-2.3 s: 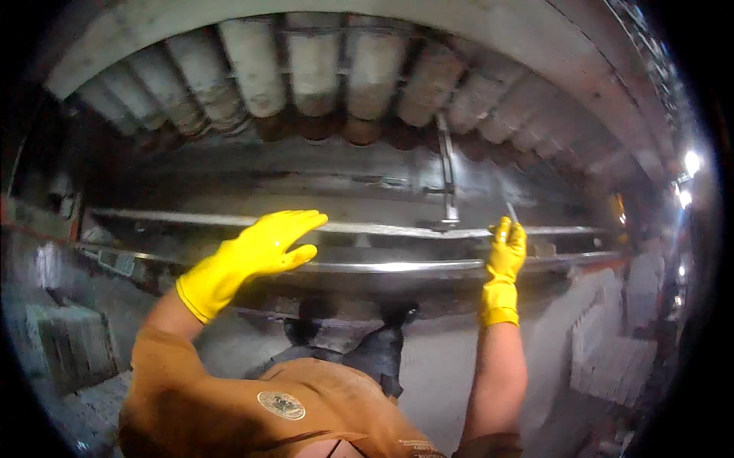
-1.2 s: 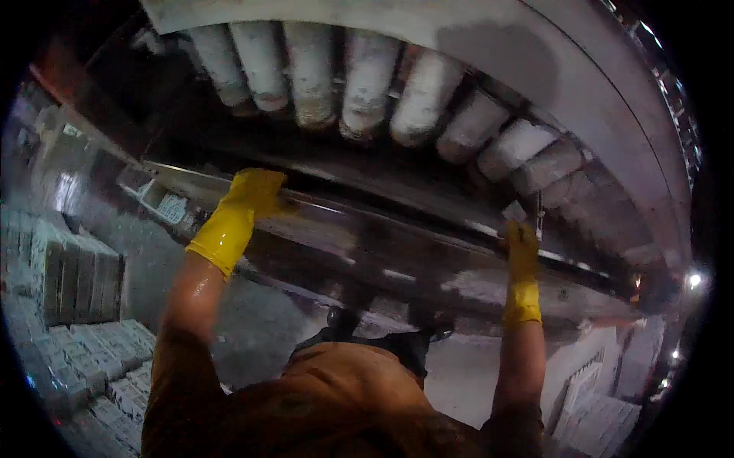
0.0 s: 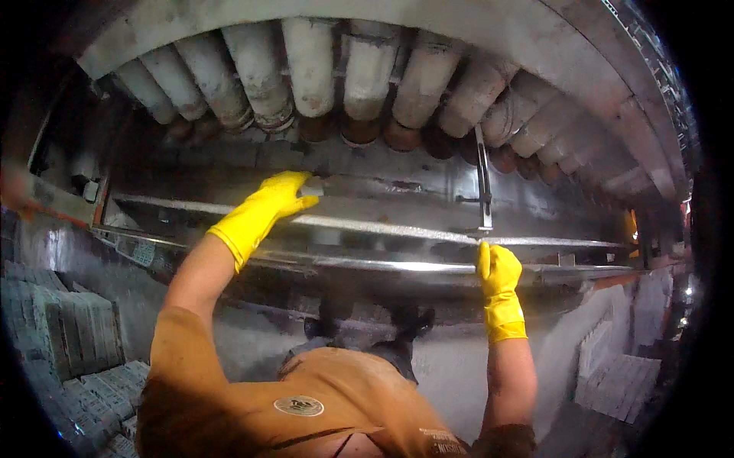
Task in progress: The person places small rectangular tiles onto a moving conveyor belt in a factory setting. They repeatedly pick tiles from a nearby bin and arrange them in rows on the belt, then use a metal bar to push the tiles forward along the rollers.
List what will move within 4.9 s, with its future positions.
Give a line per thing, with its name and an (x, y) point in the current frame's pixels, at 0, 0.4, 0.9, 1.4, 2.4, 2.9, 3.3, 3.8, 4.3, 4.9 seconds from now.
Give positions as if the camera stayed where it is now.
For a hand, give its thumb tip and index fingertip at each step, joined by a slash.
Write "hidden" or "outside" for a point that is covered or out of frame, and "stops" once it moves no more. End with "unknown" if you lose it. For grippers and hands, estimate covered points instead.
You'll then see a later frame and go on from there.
small square pale tile: (312, 187) (325, 175) (344, 167) hidden hidden hidden hidden hidden hidden hidden
left hand: (316, 201)/(311, 173) (329, 185)/(319, 166) (356, 174)/(331, 163) (325, 169)/(316, 150) (307, 171)/(303, 156) (308, 193)/(314, 172) (302, 259)/(312, 233) (296, 267)/(279, 249) (294, 256)/(278, 232) (317, 264)/(322, 237)
right hand: (476, 243)/(481, 253) (482, 251)/(484, 256) (485, 250)/(484, 254) (485, 251)/(485, 254) (487, 253)/(485, 253) (487, 254)/(487, 252) (489, 251)/(489, 251) (489, 240)/(490, 244) (484, 225)/(489, 229) (462, 227)/(470, 220)

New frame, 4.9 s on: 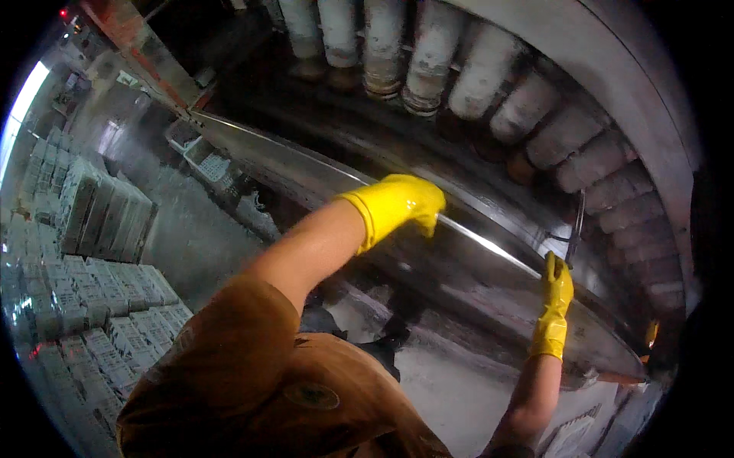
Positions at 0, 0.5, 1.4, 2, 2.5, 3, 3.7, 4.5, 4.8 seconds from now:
left hand: (426, 236)/(434, 215) (421, 239)/(440, 206) (303, 173)/(321, 155) (179, 160)/(181, 147) (220, 101)/(244, 88) (236, 88)/(265, 81) (245, 149)/(257, 137) (259, 154)/(281, 140) (255, 151)/(277, 136)
right hand: (544, 258)/(550, 255) (518, 230)/(528, 228) (446, 190)/(460, 199) (412, 166)/(457, 132) (299, 123)/(272, 104) (344, 153)/(327, 121) (364, 154)/(383, 175) (412, 157)/(425, 182) (422, 166)/(429, 180)

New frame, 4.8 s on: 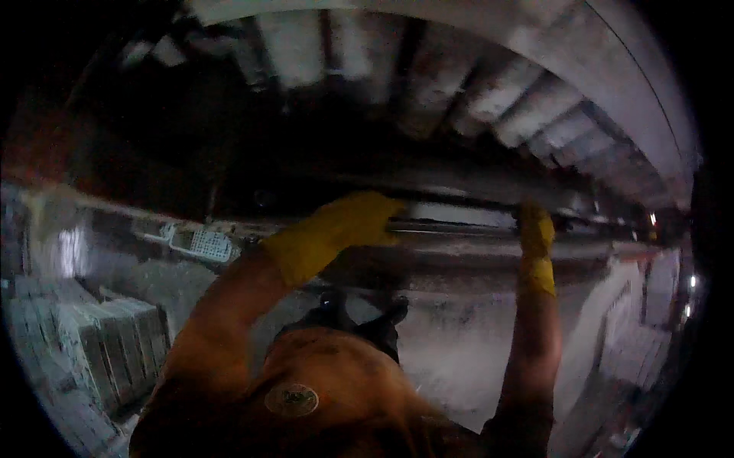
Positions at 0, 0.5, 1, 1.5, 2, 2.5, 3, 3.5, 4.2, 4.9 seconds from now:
left hand: (400, 243)/(401, 213) (473, 253)/(479, 230) (465, 229)/(468, 211) (465, 225)/(477, 192) (466, 221)/(476, 183) (547, 233)/(563, 210) (587, 239)/(602, 224) (602, 237)/(616, 221) (633, 272)/(648, 262) (651, 276)/(664, 265)
right hand: (528, 199)/(522, 202) (519, 202)/(513, 214) (499, 190)/(496, 199) (454, 332)/(457, 323) (403, 435)/(397, 434) (426, 416)/(423, 417) (529, 385)/(530, 386) (509, 393)/(506, 395) (561, 392)/(557, 392) (536, 435)/(530, 436)

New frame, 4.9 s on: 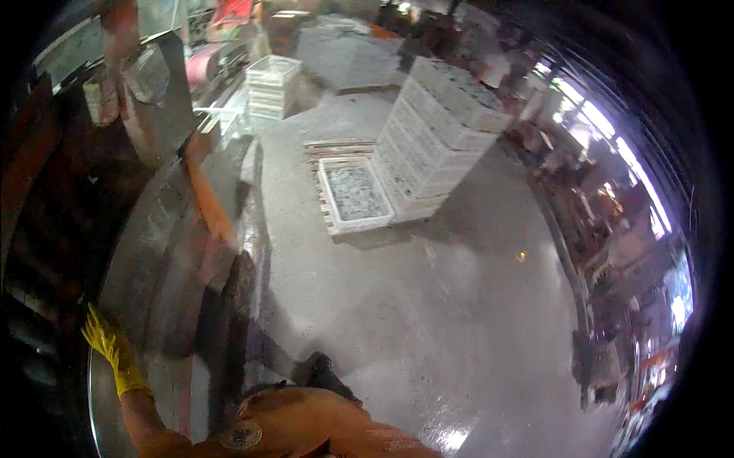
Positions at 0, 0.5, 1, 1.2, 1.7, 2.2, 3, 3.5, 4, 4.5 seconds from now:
black handheld air blower: hidden hidden hidden hidden (139, 59) hidden hidden (77, 112) (113, 88) (193, 69)
left hand: (107, 315)/(87, 300) (107, 320)/(88, 318) (163, 264)/(153, 266) (196, 240)/(193, 245) (247, 102)/(249, 107) (140, 138)/(128, 147) (143, 155)/(133, 169) (143, 147)/(134, 162) (141, 150)/(132, 162) (138, 154)/(132, 164)
right hand: (378, 411)/(381, 411) (375, 255)/(377, 256) (358, 276)/(361, 284) (339, 215)/(342, 222) (255, 121)/(250, 127) (333, 132)/(339, 132) (165, 106)/(164, 108) (77, 99)/(72, 112) (125, 86)/(125, 99) (204, 67)/(212, 69)

